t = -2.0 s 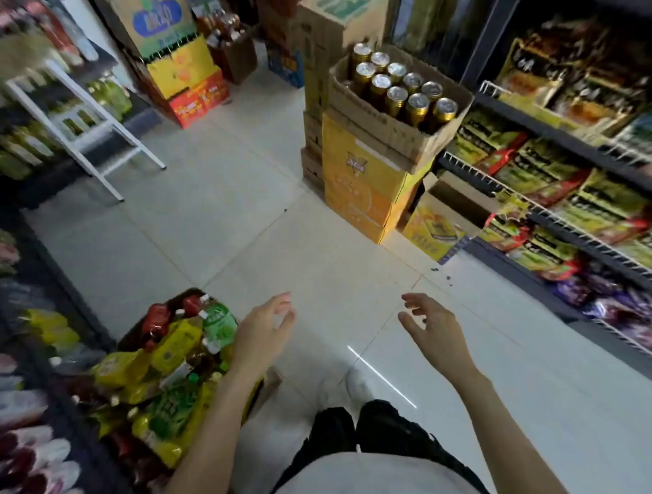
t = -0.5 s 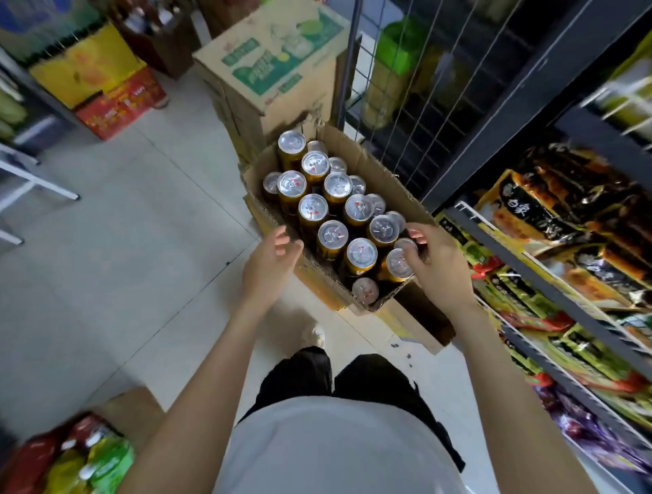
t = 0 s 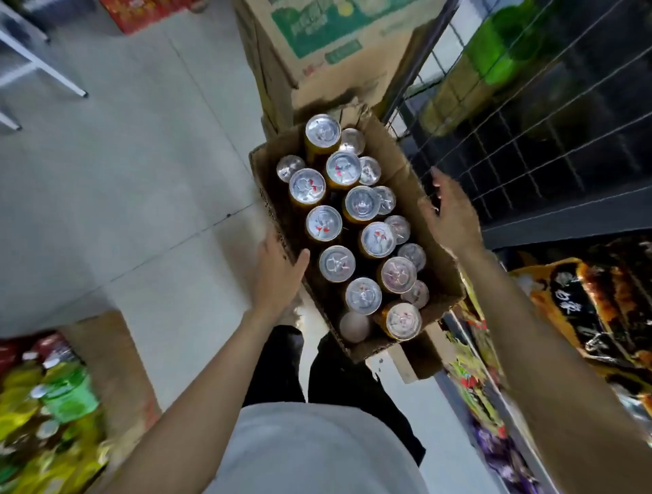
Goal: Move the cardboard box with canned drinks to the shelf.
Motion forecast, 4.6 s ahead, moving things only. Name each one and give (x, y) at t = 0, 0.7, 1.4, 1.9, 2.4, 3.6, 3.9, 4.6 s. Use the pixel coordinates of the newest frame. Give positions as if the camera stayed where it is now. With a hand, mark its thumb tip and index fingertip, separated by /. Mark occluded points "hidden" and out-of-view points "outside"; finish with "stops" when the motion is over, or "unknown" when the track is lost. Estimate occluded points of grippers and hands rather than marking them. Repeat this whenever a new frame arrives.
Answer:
open cardboard box of cans: (354, 234) (356, 232) (353, 241) (296, 273) (110, 274) outside outside outside
left hand: (308, 246)/(279, 220) (304, 247)/(268, 227) (287, 265)/(262, 228) (207, 297)/(172, 255) outside outside outside outside
right hand: (420, 200)/(433, 171) (407, 198)/(415, 156) (406, 207)/(414, 161) (352, 226)/(347, 175) (174, 219)/(149, 158) outside outside outside

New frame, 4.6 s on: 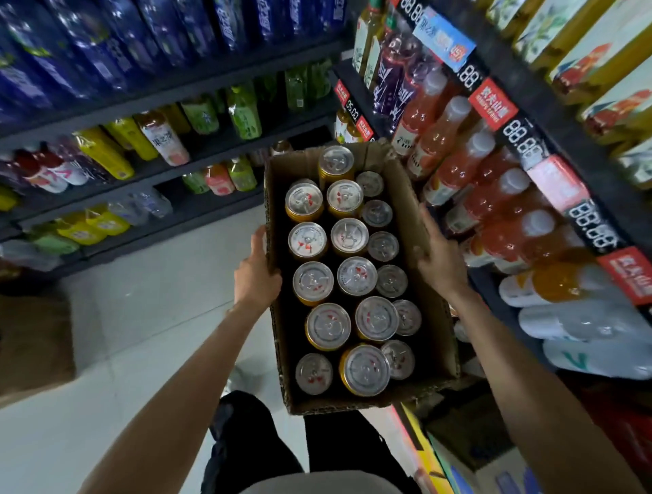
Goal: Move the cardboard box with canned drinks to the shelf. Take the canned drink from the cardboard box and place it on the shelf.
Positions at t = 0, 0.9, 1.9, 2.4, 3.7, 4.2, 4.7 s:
open cardboard box of cans: (357, 280) (373, 250) (361, 251) stops
gold Red Bull can: (345, 199) (345, 199) (347, 156) (354, 164) hidden hidden hidden
gold Red Bull can: (349, 237) (349, 237) (370, 213) (378, 209) hidden hidden hidden
left hand: (270, 273)/(264, 227) (302, 259)/(281, 225) (345, 190)/(375, 153) (350, 199)/(374, 166) unknown
right hand: (420, 248)/(426, 201) (416, 218)/(422, 178) (364, 231)/(397, 196) (355, 221)/(393, 200) unknown

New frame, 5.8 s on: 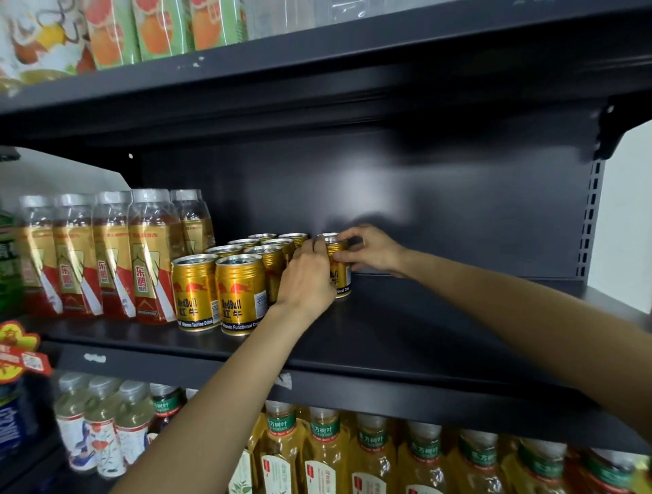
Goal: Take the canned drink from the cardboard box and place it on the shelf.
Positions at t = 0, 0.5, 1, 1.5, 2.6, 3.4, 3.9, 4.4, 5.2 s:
gold Red Bull can: (336, 267) (323, 267) (325, 259) (310, 276) (310, 276) (310, 276) (310, 276) hidden hidden
gold Red Bull can: hidden hidden hidden hidden outside outside (203, 381) (235, 324) (304, 305)
gold Red Bull can: outside outside outside outside outside outside (339, 282) (323, 278) (317, 254)
left hand: (332, 277)/(322, 230) (316, 272)/(313, 229) (334, 266)/(327, 228) outside outside outside (224, 307)/(220, 276) (256, 276)/(244, 250) (288, 256)/(288, 217)
right hand: (334, 259)/(335, 240) (325, 279)/(333, 232) (338, 276)/(344, 224) outside outside outside (331, 270)/(338, 239) (314, 264)/(314, 254) (323, 307)/(343, 226)

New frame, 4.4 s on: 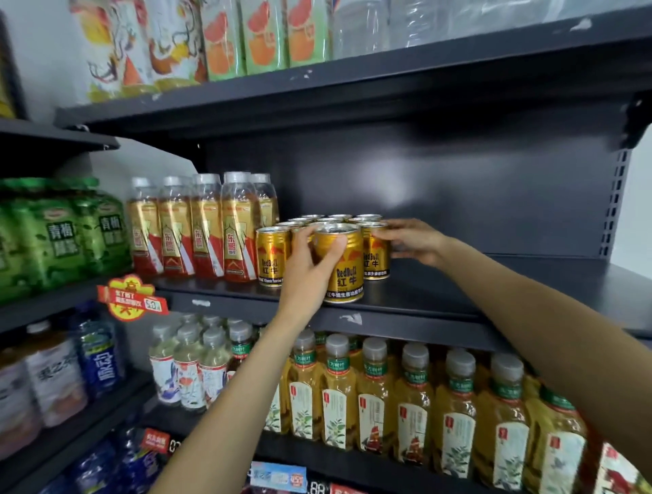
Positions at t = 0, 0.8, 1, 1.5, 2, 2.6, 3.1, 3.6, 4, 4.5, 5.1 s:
gold Red Bull can: (339, 263) (374, 259) (369, 260) (351, 258) stops
gold Red Bull can: (373, 250) (369, 235) stops
gold Red Bull can: outside outside outside outside outside outside outside outside outside (370, 430) (430, 251)
gold Red Bull can: outside outside outside outside outside outside outside outside outside outside (471, 220)
left hand: (345, 234)/(323, 219) (365, 222)/(362, 193) (333, 236)/(319, 193) (336, 285)/(313, 204) (338, 271)/(333, 235) outside outside outside outside (355, 379)/(377, 388) (454, 233)/(410, 206)
right hand: (370, 235)/(369, 228) (383, 266)/(396, 204) (363, 271)/(377, 208) (333, 267)/(364, 211) (360, 267)/(379, 219) outside outside outside outside (494, 486)/(484, 417) (458, 213)/(467, 187)

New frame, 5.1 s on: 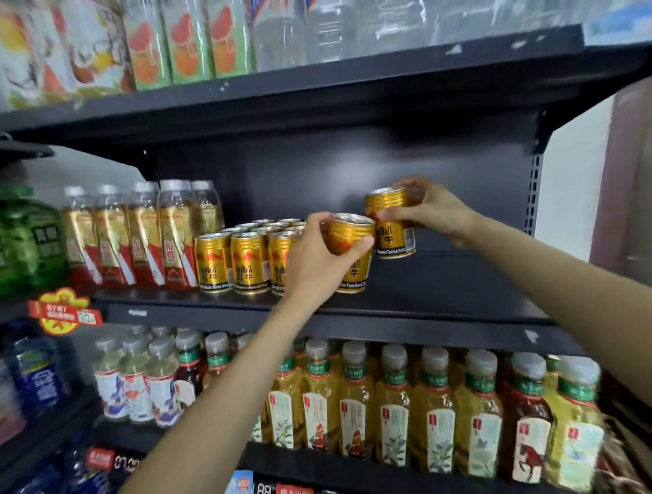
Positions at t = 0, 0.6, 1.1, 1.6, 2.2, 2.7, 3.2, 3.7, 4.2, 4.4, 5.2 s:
gold Red Bull can: (349, 253) (357, 252) (354, 249) (352, 242) (348, 234) (340, 241) stops
gold Red Bull can: (391, 222) (352, 217) (345, 223) (347, 227) (349, 230) (349, 230) (349, 230) hidden hidden hidden hidden
left hand: (370, 235)/(334, 210) (373, 240)/(338, 216) (367, 252)/(336, 210) (363, 245)/(338, 212) (333, 233)/(318, 205) (320, 255)/(304, 215) (296, 321)/(301, 303) outside outside outside (224, 492)/(252, 470)
right hand: (378, 216)/(389, 191) (355, 233)/(346, 204) (349, 230)/(341, 218) (369, 256)/(352, 217) (351, 255)/(365, 200) (332, 265)/(357, 207) (368, 313)/(361, 293) outside outside outside outside

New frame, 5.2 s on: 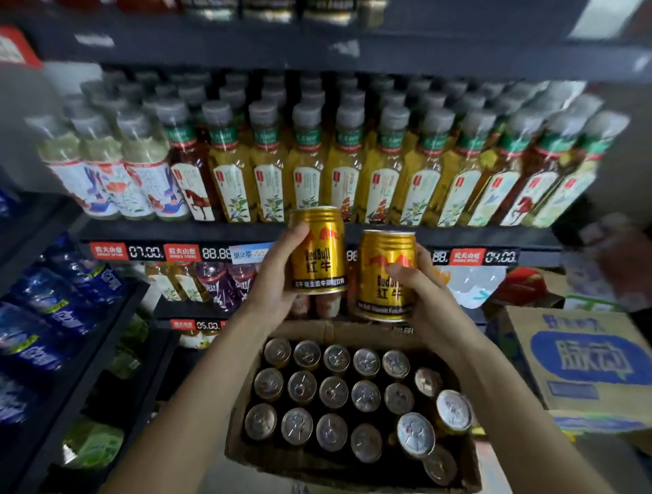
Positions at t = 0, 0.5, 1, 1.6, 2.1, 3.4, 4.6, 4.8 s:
gold Red Bull can: (318, 250) outside outside outside stops
gold Red Bull can: (386, 275) outside outside outside outside hidden hidden outside
gold Red Bull can: (416, 435) (416, 435) (416, 435) (416, 435) (416, 435) (416, 435) (450, 314) (506, 232)
gold Red Bull can: (453, 412) (453, 412) (453, 412) (453, 412) (453, 412) (453, 412) (523, 322) (612, 249)
left hand: (323, 231)/(321, 225) outside outside outside (405, 10)/outside (390, 322)/(389, 301) (469, 318)/(408, 281) (538, 232)/(451, 191)
right hand: (383, 271)/(388, 238) outside outside outside (410, 14)/outside (443, 348)/(433, 329) (522, 321)/(513, 287) (634, 245)/(597, 192)

